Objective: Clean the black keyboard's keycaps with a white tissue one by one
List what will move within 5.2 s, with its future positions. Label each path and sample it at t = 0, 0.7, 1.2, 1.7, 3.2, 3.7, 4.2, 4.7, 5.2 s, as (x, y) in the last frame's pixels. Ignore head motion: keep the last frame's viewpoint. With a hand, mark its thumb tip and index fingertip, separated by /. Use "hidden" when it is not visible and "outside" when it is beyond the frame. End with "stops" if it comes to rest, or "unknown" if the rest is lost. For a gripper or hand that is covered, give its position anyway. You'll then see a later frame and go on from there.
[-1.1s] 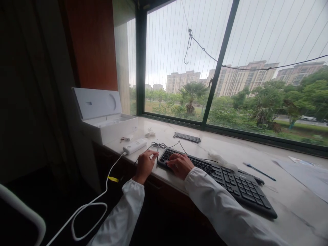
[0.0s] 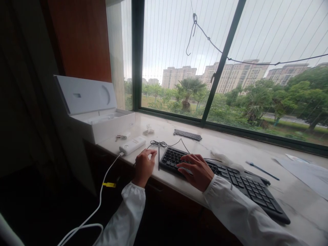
white tissue: (223, 158) (223, 158) (223, 158) hidden (227, 152) (231, 157) (231, 155) (233, 154) (235, 151)
left hand: (155, 152)/(157, 152) (155, 152)/(156, 151) (154, 151)/(156, 151) (153, 151)/(155, 151) (225, 148)/(223, 143) (224, 151)/(227, 147) (224, 150)/(226, 146) (229, 150)/(227, 146) (225, 149)/(224, 145)
right hand: (179, 170)/(176, 167) (179, 134)/(180, 135) (175, 133)/(175, 133) (194, 131)/(194, 132) (226, 149)/(225, 151) (226, 149)/(219, 152) (226, 148)/(220, 150) (231, 146)/(221, 147) (230, 148)/(229, 152)

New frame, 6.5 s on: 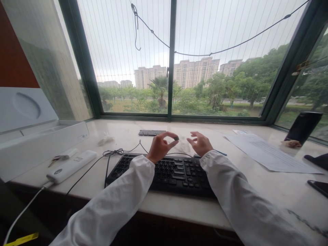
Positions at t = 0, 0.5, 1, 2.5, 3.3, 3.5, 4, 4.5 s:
black keycap: (176, 138) (176, 141) (140, 155) (116, 173) hidden hidden hidden hidden
left hand: (179, 141)/(177, 137) (177, 143)/(177, 139) (140, 158)/(141, 154) (114, 175)/(116, 173) (113, 173)/(117, 174) (114, 176)/(117, 173) (113, 173)/(114, 176) (109, 164)/(117, 165)
right hand: (186, 139)/(189, 133) (178, 141)/(177, 142) (176, 147)/(176, 148) (176, 153)/(174, 155) stops

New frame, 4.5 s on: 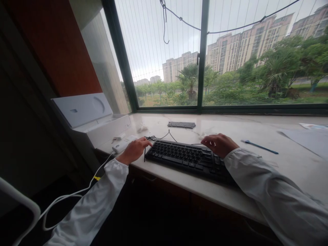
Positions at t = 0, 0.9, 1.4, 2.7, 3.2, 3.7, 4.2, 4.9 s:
white tissue: (205, 137) (205, 137) (205, 137) (205, 137) (205, 137) (205, 137) (205, 137) (214, 138)
left hand: (147, 145)/(152, 147) (147, 150)/(154, 152) (149, 151)/(155, 152) (145, 148)/(153, 147) (175, 123)/(176, 124) (192, 128)/(193, 127) (198, 122)/(198, 124) (216, 133)/(216, 129)
right hand: (204, 142)/(202, 145) (205, 143)/(204, 146) (205, 144)/(204, 147) (215, 136)/(213, 136) (213, 144)/(213, 144) (217, 136)/(219, 140) (218, 134)/(219, 138) (213, 130)/(215, 129)

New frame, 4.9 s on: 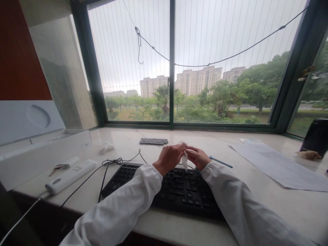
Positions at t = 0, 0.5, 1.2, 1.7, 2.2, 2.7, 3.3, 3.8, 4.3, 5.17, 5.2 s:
white tissue: (184, 158) (184, 161) (186, 162) (187, 162) (186, 158) (189, 159) (190, 158) (189, 155) (189, 147) (183, 164) (183, 164)
right hand: (183, 149)/(184, 147) (181, 154)/(183, 149) (182, 154)/(184, 150) (183, 151)/(186, 149) (183, 150)/(187, 148) (183, 148)/(183, 147) (183, 149)/(182, 145) (182, 151)/(184, 149) (193, 147)/(191, 146) (183, 149)/(182, 150) (183, 149)/(182, 150)

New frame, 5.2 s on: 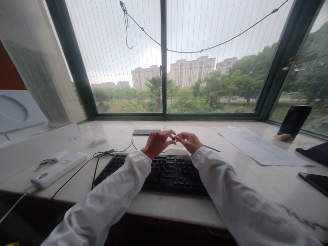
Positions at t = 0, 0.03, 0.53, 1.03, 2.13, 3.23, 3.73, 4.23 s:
black keycap: (174, 138) (173, 138) (168, 145) (162, 158) (160, 174) stops
left hand: (176, 142)/(175, 135) (176, 142)/(174, 136) (170, 150)/(167, 143) (162, 164)/(158, 155) (157, 174)/(158, 171) stops
right hand: (175, 137)/(174, 138) (174, 137)/(174, 138) (169, 146)/(168, 144) (163, 161)/(163, 163) (161, 175)/(162, 173) stops

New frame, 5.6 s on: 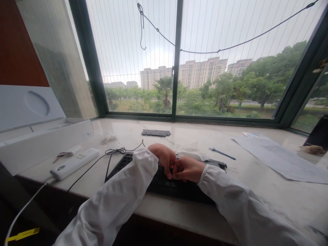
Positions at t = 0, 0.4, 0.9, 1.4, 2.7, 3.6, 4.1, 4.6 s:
white tissue: (190, 151) (190, 151) (190, 151) (190, 151) (190, 151) (190, 151) (190, 151) (197, 144)
left hand: (170, 183)/(171, 173) (169, 182)/(169, 175) (169, 183)/(166, 171) (168, 179)/(165, 163) (159, 139)/(156, 137) (167, 136)/(167, 135) (169, 135)/(168, 135) (179, 141)/(179, 141)
right hand: (175, 179)/(175, 180) (175, 178)/(177, 181) (175, 178)/(177, 181) (175, 175)/(175, 177) (183, 154)/(183, 155) (182, 153)/(187, 154) (186, 148)/(188, 149) (191, 135)/(189, 139)

